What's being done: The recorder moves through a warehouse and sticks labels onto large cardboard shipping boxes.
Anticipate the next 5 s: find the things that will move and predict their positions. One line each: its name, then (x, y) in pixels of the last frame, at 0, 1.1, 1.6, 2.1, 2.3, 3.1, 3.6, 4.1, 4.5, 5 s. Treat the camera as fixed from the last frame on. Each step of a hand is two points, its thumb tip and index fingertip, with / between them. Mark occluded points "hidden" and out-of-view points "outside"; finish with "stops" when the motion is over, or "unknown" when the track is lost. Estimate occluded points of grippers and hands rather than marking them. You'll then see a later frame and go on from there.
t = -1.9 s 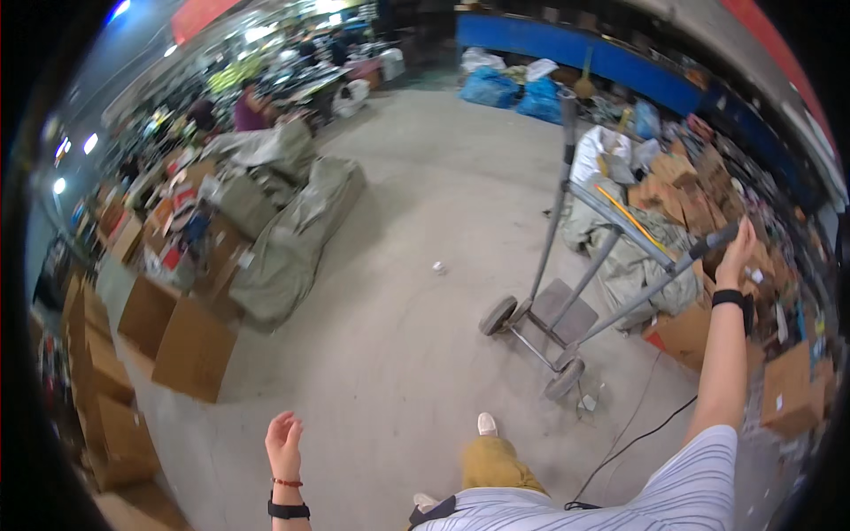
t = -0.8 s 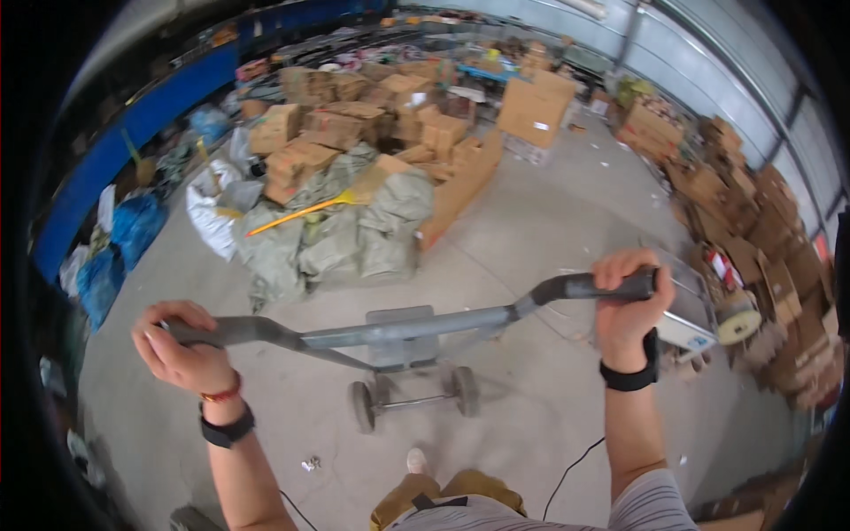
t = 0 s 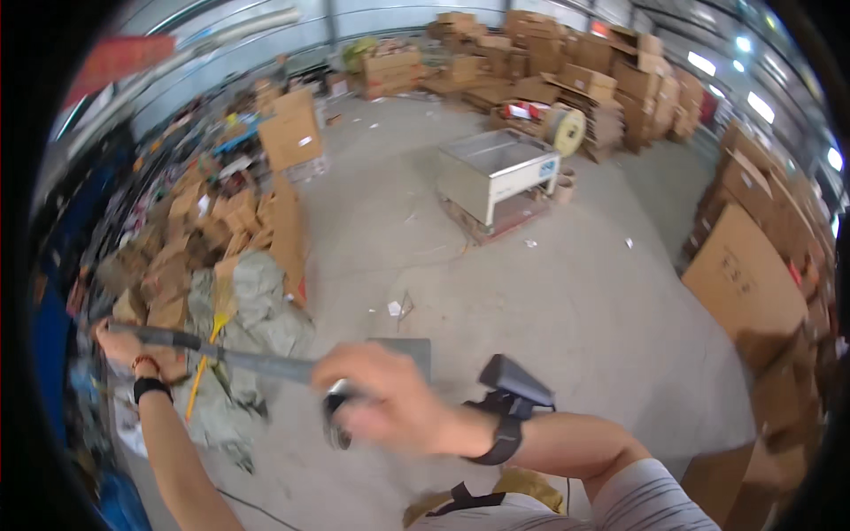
grey two-wheeled hand truck: (325, 378) (523, 416) hidden hidden hidden hidden (403, 485) stops
left hand: (111, 325)/(107, 317) (558, 439)/(552, 433) (660, 351)/(653, 351) (712, 285)/(709, 288) (730, 289)/(728, 292) (751, 299)/(749, 303) (786, 358)/(784, 362) (772, 372)/(770, 373) (801, 434)/(801, 437) (796, 441)/(794, 443)
right hand: (331, 419)/(329, 385) (612, 452)/(608, 451) (679, 370)/(673, 369) (702, 429)/(699, 433) (701, 418)/(697, 423) (755, 364)/(752, 369) (742, 423)/(739, 425) (783, 435)/(781, 437) (774, 468)/(772, 469) (757, 508)/(754, 508)

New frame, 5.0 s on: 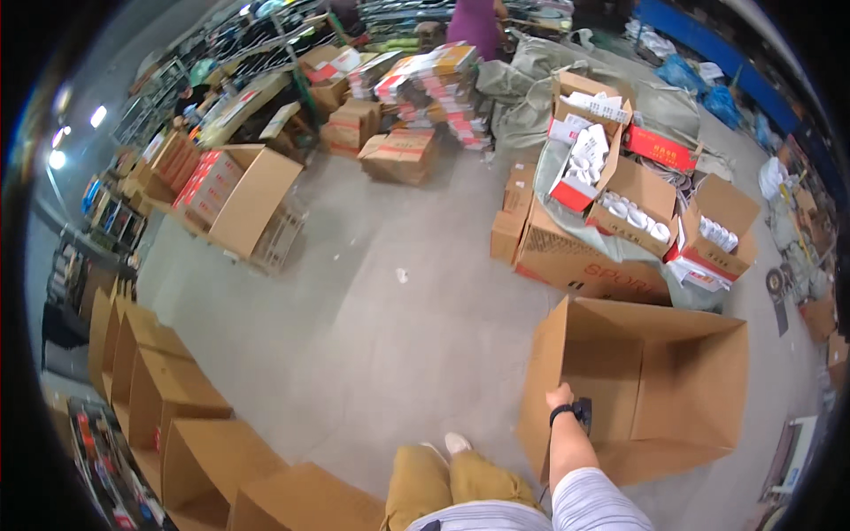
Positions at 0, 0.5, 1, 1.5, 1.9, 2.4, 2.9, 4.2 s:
large empty open cardboard box: (635, 388) (629, 381) (613, 333) (631, 302) stops
left hand: outside (304, 299)/(306, 296) (421, 224)/(429, 227) (492, 133)/(499, 135) (498, 133)/(504, 139) (541, 155)/(547, 161) (511, 149)/(516, 156) (509, 150)/(513, 156)
right hand: (547, 389)/(559, 388) (552, 361)/(549, 364) (522, 269)/(522, 274) (592, 152)/(599, 150) (570, 151)/(578, 151) (554, 180)/(562, 183) (574, 167)/(584, 168) (590, 148)/(598, 143)

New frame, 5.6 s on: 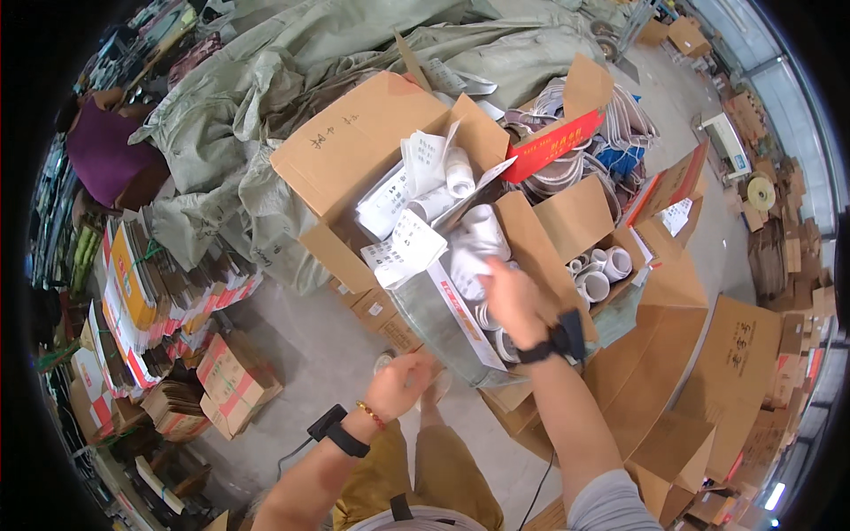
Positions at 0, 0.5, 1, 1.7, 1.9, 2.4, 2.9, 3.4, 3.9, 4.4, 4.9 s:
curled white label strip, size 42: (470, 269) (504, 343) (458, 358) (465, 420) (467, 431) (483, 404) (503, 325) (473, 279) (482, 280) stops
single white label, size 42: hidden hidden hidden hidden hidden (431, 373) (430, 352) (403, 386) (442, 374) (400, 376) (382, 430)
left hand: (424, 377)/(427, 360) (480, 366)/(479, 352) (437, 374)/(438, 367) (448, 389)/(447, 389) (445, 401)/(444, 401) (420, 346)/(427, 354) (431, 343)/(434, 337) (399, 384)/(402, 379) (434, 372)/(425, 358) (377, 355)/(379, 345) (373, 385)/(373, 379)
right hand: (485, 278)/(494, 273) (521, 369)/(513, 369) (469, 367)/(474, 343) (466, 399)/(470, 389) (467, 410)/(464, 407) (485, 400)/(488, 382) (508, 302)/(507, 304) (478, 304)/(481, 291) (454, 378)/(465, 355) (461, 360)/(469, 343) (409, 267)/(406, 256)

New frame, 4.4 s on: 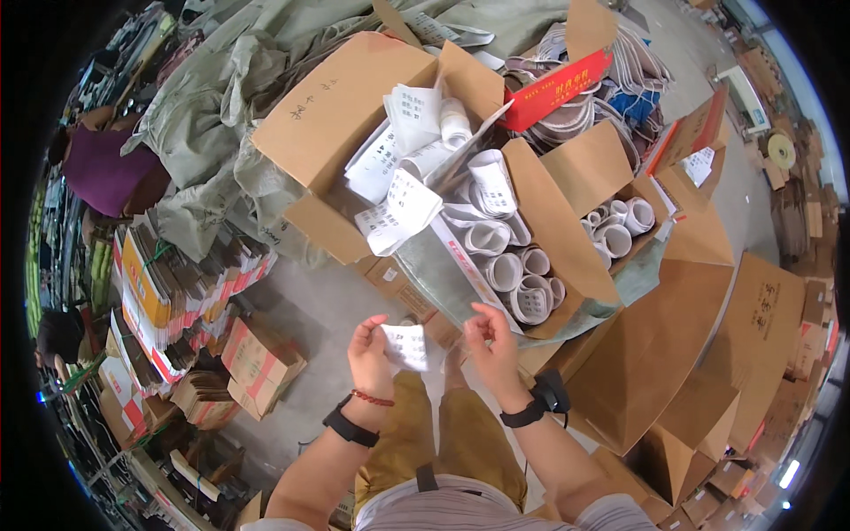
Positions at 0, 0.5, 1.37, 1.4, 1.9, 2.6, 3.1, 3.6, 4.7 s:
single white label, size 42: (405, 346) (389, 405) (392, 415) (392, 414) (381, 421) (394, 420) (378, 408) (388, 401) (387, 407)
creased white label sheet: (398, 212) (390, 201) (357, 206) stops
left hand: (380, 327)/(381, 316) (378, 359)/(377, 352) (387, 367)/(389, 360) (388, 368)/(389, 361) (386, 380)/(388, 361) (397, 383)/(402, 365) (377, 370)/(378, 351) (389, 363)/(392, 346) (387, 369)/(390, 352)
right hand: (467, 327)/(475, 307) (397, 232)/(392, 221) (367, 244)/(364, 208) (374, 252)/(370, 213) (558, 296)/(562, 276) (444, 134)/(438, 138) (470, 138)/(462, 139) (446, 137)/(410, 122) (434, 136)/(433, 140)

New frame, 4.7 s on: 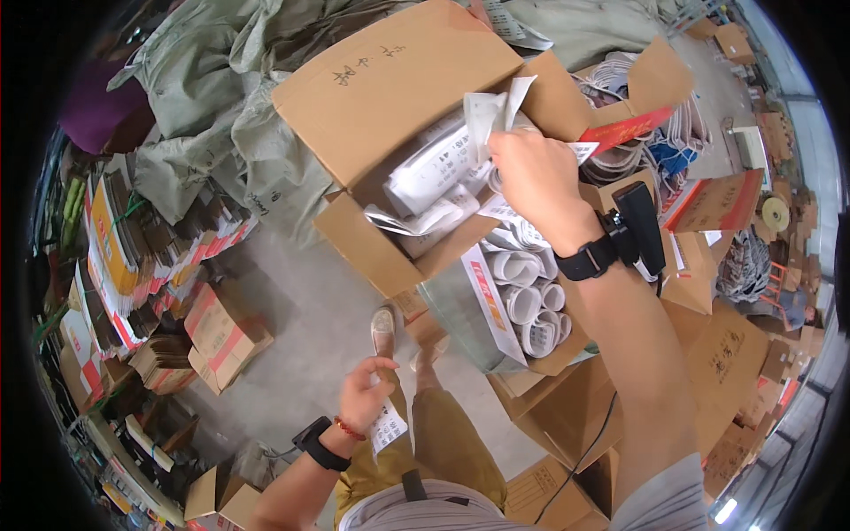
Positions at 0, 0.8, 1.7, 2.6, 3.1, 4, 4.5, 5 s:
single white label, size 42: (386, 427) (379, 432) (378, 432) (373, 434) (394, 442) (461, 466) (446, 464) (433, 484)
curled white label strip, size 43: (562, 325) (562, 325) (562, 325) (562, 325) (560, 326) (550, 376) (529, 413) (509, 474)
left hand: (389, 387)/(394, 369) (385, 395)/(390, 377) (380, 395)/(384, 377) (387, 385)/(385, 376) (414, 391)/(412, 382) (504, 411)/(509, 394) (474, 402)/(482, 387) (505, 444)/(503, 438)
right hand: (508, 157)/(503, 159) (530, 152)/(527, 148) (482, 186)/(468, 167) (560, 349)/(559, 348) (551, 338)/(547, 331) (582, 393)/(571, 388) (578, 414)/(567, 411) (533, 460)/(535, 449)

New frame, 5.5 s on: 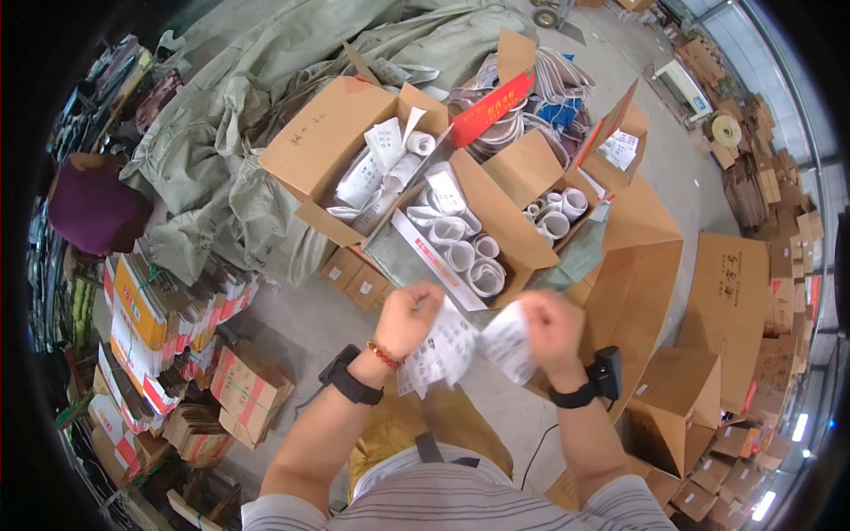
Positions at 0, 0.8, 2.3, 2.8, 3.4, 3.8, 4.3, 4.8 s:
single white label, size 42: (418, 368) (439, 341) (408, 365) (392, 389) (406, 386) (388, 400) (425, 415) (434, 415)
curled white label strip, size 43: (509, 341) (502, 270) stops
single white label, size 43: (452, 339) (471, 338) (410, 365) (395, 391) (408, 390) (389, 403) (426, 418) (436, 418)
white label roll, size 41: (486, 277) (486, 277) (486, 277) (496, 275) (440, 303) (400, 305) (461, 319) (473, 322)
left hand: (444, 303)/(445, 307) (414, 313)/(421, 313) (379, 371)/(389, 355) (377, 346)/(389, 333) (410, 320)/(420, 312) (366, 337)/(365, 334) (433, 361)/(438, 349) (442, 344)/(451, 332)
right hand: (524, 305)/(517, 303) (508, 300)/(499, 295) (505, 261)/(505, 261) (504, 289)/(506, 290) (523, 322)/(520, 322) outside (483, 350)/(492, 347) (519, 327)/(521, 328)

